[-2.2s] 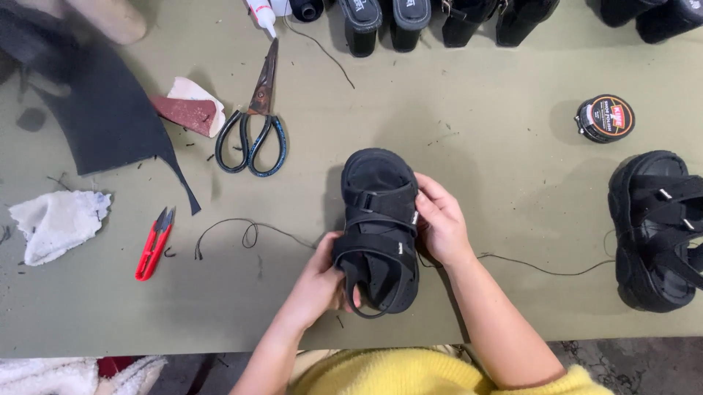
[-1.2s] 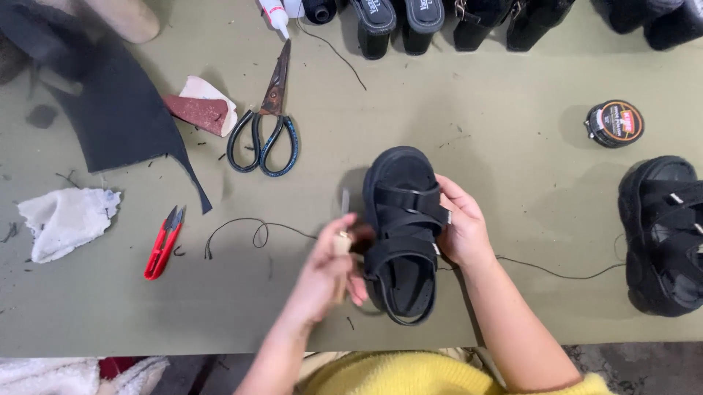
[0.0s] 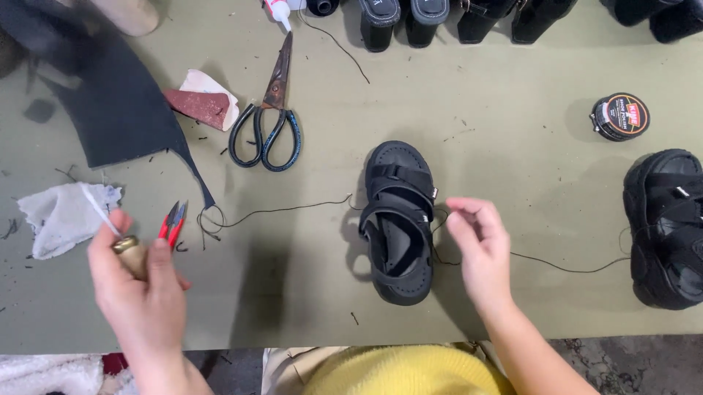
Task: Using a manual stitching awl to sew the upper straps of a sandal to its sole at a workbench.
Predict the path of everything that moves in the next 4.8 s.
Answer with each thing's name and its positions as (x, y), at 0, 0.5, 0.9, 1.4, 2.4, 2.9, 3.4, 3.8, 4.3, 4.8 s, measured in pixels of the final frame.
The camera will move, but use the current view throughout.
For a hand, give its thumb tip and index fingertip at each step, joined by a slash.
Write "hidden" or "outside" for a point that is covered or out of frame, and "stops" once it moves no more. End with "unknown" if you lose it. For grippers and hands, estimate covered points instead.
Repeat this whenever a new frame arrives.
black strapped sandal: (399, 222) (398, 217) (396, 211) (402, 213) (404, 216) (403, 216) (404, 216) (403, 217) (402, 216) (387, 211)
wooden-handled stitching awl: (125, 246) (247, 223) (358, 189) (399, 183) (393, 184) (394, 182) (396, 180) (395, 180) (395, 180) (315, 213)
long black stitching thread: (297, 207) (297, 207) (297, 207) (297, 207) (519, 194) (526, 193) (526, 193) (507, 198) (504, 212) (504, 212)
left hand: (157, 241)/(125, 217) (265, 231)/(241, 214) (388, 209)/(357, 151) (391, 215)/(394, 162) (387, 212)/(391, 164) (387, 213)/(392, 165) (386, 213)/(393, 165) (382, 213)/(391, 165) (381, 218)/(388, 165) (317, 239)/(321, 201)
right hand: (453, 219)/(449, 206) (386, 283)/(409, 226) (394, 284)/(406, 226) (448, 205)/(445, 163) (669, 185)/(640, 151) (430, 159)/(406, 148) (437, 198)/(421, 176) (429, 214)/(427, 200) (460, 244)/(462, 216) (384, 282)/(375, 257)

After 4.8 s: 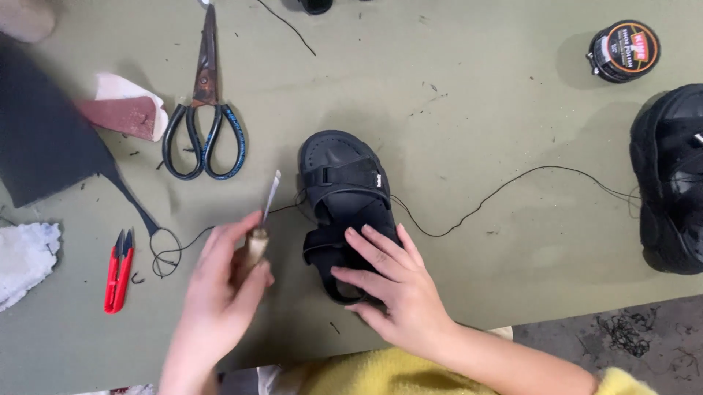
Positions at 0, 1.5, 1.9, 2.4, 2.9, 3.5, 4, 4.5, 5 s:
black strapped sandal: (349, 214) (350, 205) (349, 205) (345, 204) (342, 204) (339, 205) (337, 206) (344, 202) (358, 211)
wooden-handled stitching awl: (258, 236) (333, 232) (330, 240) (328, 238) (332, 235) (337, 232) (342, 227) (349, 225) (335, 242)
left hand: (264, 267)/(264, 221) (321, 255)/(331, 207) (326, 262)/(309, 230) (326, 257)/(308, 232) (332, 253)/(312, 233) (339, 248)/(316, 230) (345, 241)/(322, 229) (351, 237)/(328, 228) (332, 251)/(326, 238)
right hand: (351, 300)/(336, 274) (366, 262)/(350, 278) (367, 263)/(351, 279) (360, 268)/(353, 277) (358, 270)/(355, 279) (357, 272)/(355, 282) (354, 276)/(352, 285) (361, 268)/(361, 281) (414, 258)/(426, 236)

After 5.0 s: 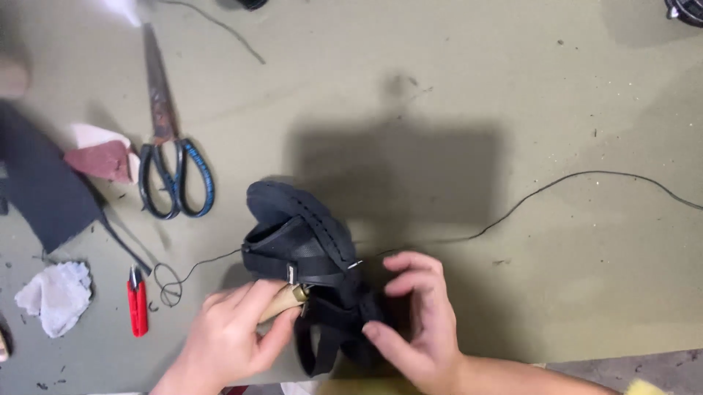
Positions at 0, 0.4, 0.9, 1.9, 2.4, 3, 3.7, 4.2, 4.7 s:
black strapped sandal: (313, 263) (307, 282) (297, 294) (298, 306) (307, 304) stops
wooden-handled stitching awl: (294, 295) (285, 294) (276, 297) (269, 309) (280, 309) stops
long black stitching thread: (483, 232) (483, 232) (483, 232) (440, 241) (470, 205) (483, 194) (477, 192) (391, 234) (386, 254)
left hand: (291, 307)/(284, 293) (285, 301)/(273, 298) (275, 304)/(262, 306) (262, 322)/(261, 311) (274, 320)/(273, 305) (275, 316)/(273, 306) (274, 316)/(272, 305) (275, 323)/(275, 306) (276, 323)/(276, 306)
right hand: (371, 329)/(388, 297) (330, 343)/(338, 295) (312, 358)/(324, 306) (418, 287)/(418, 297) (576, 271)/(551, 273) (659, 210)/(626, 212) (615, 209)/(590, 213) (343, 304)/(340, 287) (340, 314)/(341, 294)

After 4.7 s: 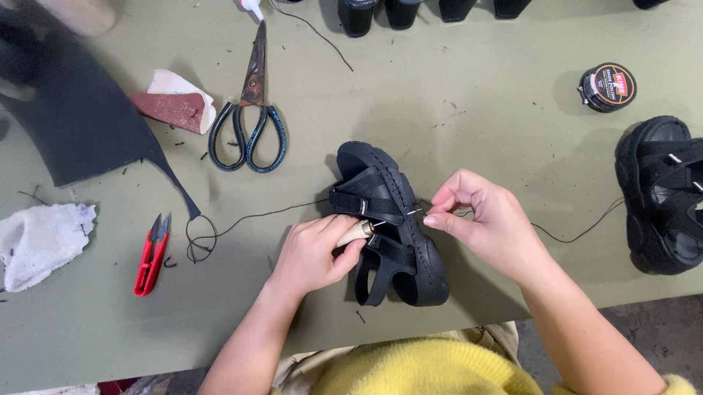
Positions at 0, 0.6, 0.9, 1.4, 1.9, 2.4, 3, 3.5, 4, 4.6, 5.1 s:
black strapped sandal: (390, 223) (390, 216) (392, 201) (401, 187) (401, 184) (398, 186) (395, 189) (393, 192) (394, 191) (397, 178) (395, 196)
wooden-handled stitching awl: (364, 228) (366, 225) (386, 217) (400, 205) (404, 204) (400, 210) (396, 219) (392, 223) (392, 226) (385, 231) (372, 247)
long black stitching thread: (431, 213) (427, 200) (431, 179) (440, 162) (442, 161) (436, 164) (434, 166) (433, 168) (434, 168) (437, 153) (434, 164)
left hand: (359, 240)/(358, 229) (364, 240)/(363, 223) (388, 233)/(380, 215) (404, 218)/(393, 205) (406, 222)/(393, 204) (405, 233)/(388, 215) (402, 242)/(385, 223) (397, 247)/(383, 230) (395, 249)/(384, 235) (384, 259)/(381, 245) (372, 266)/(370, 262)
right hand: (429, 222)/(433, 205) (430, 213)/(430, 203) (451, 185)/(435, 181) (460, 188)/(446, 171) (431, 187)/(445, 170) (432, 185)/(440, 172) (433, 185)/(438, 176) (431, 186)/(436, 175) (430, 184)/(437, 174) (435, 176)/(440, 164) (425, 190)/(437, 174)

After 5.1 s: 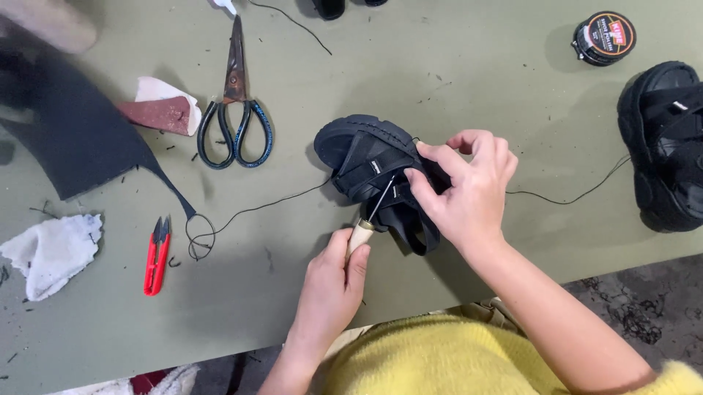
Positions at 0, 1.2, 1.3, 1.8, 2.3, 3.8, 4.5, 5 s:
black strapped sandal: (379, 176) (382, 179) (382, 179) (382, 180) (384, 178) (393, 185) (404, 185) (407, 188)
wooden-handled stitching awl: (362, 229) (363, 227) (363, 227) (318, 254) hidden (346, 133) (345, 147) (343, 154)
long black stitching thread: (416, 139) (417, 143) (417, 144) (342, 223) (296, 255) (414, 154) (422, 152) (432, 140)
left hand: (363, 248)/(363, 244) (361, 241)/(366, 240) (361, 241)/(367, 242) (312, 271)/(323, 247) (140, 354)/(149, 366) (362, 130)/(364, 126) (369, 141)/(366, 139) (366, 145)/(366, 145)
right hand: (409, 167)/(420, 149) (411, 174)/(419, 159) (411, 174)/(419, 159) (411, 173)/(420, 158) (416, 170)/(421, 158) (418, 157)/(456, 179) (430, 96)/(445, 133) (471, 70)/(468, 117)

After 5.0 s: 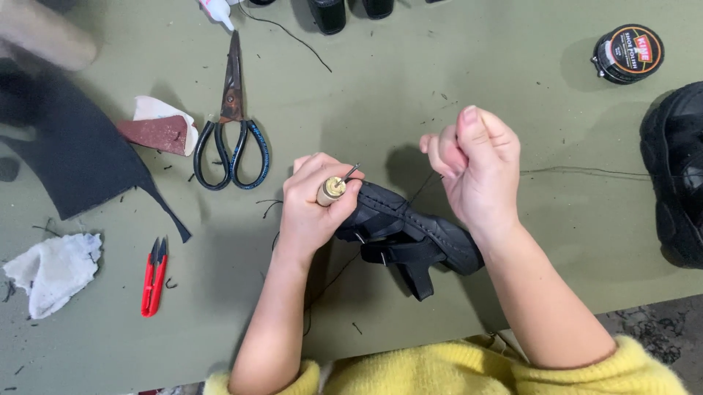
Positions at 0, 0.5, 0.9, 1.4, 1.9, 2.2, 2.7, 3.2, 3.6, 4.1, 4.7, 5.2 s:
black strapped sandal: (401, 225) (400, 228) (399, 229) (397, 228) (390, 229) (386, 229) (384, 228) (385, 225) (385, 218) stops
wooden-handled stitching awl: (334, 188) (331, 188) (334, 186) (335, 183) (335, 182) (330, 182) (334, 279) (305, 267) (342, 263) (348, 252) (329, 264) (304, 265)
long black stitching thread: (423, 187) (432, 165) (470, 204) (504, 215) (552, 299) (552, 299) (552, 299) (340, 254) (562, 300) (562, 300) (349, 259) (366, 251)
left hand: (358, 179)/(358, 179) (354, 181)/(353, 180) (355, 182)/(354, 177) (355, 179)/(354, 177) (356, 180)/(357, 178) (351, 180)/(352, 170) (338, 281)/(333, 251) (330, 267)/(332, 255) (354, 277)/(356, 262) (360, 263)/(354, 244) (345, 273)/(343, 264) (350, 263)/(354, 265)
right hand: (469, 107)/(465, 157) (462, 108)/(452, 142) (571, 191)/(569, 160) (698, 253)/(682, 220) (422, 236)/(424, 214) (409, 236)/(407, 222) (412, 230)/(409, 217) (411, 228)/(410, 213) (405, 224)/(415, 205) (411, 213)/(417, 200) (411, 213)/(416, 202) (415, 212)/(417, 197)

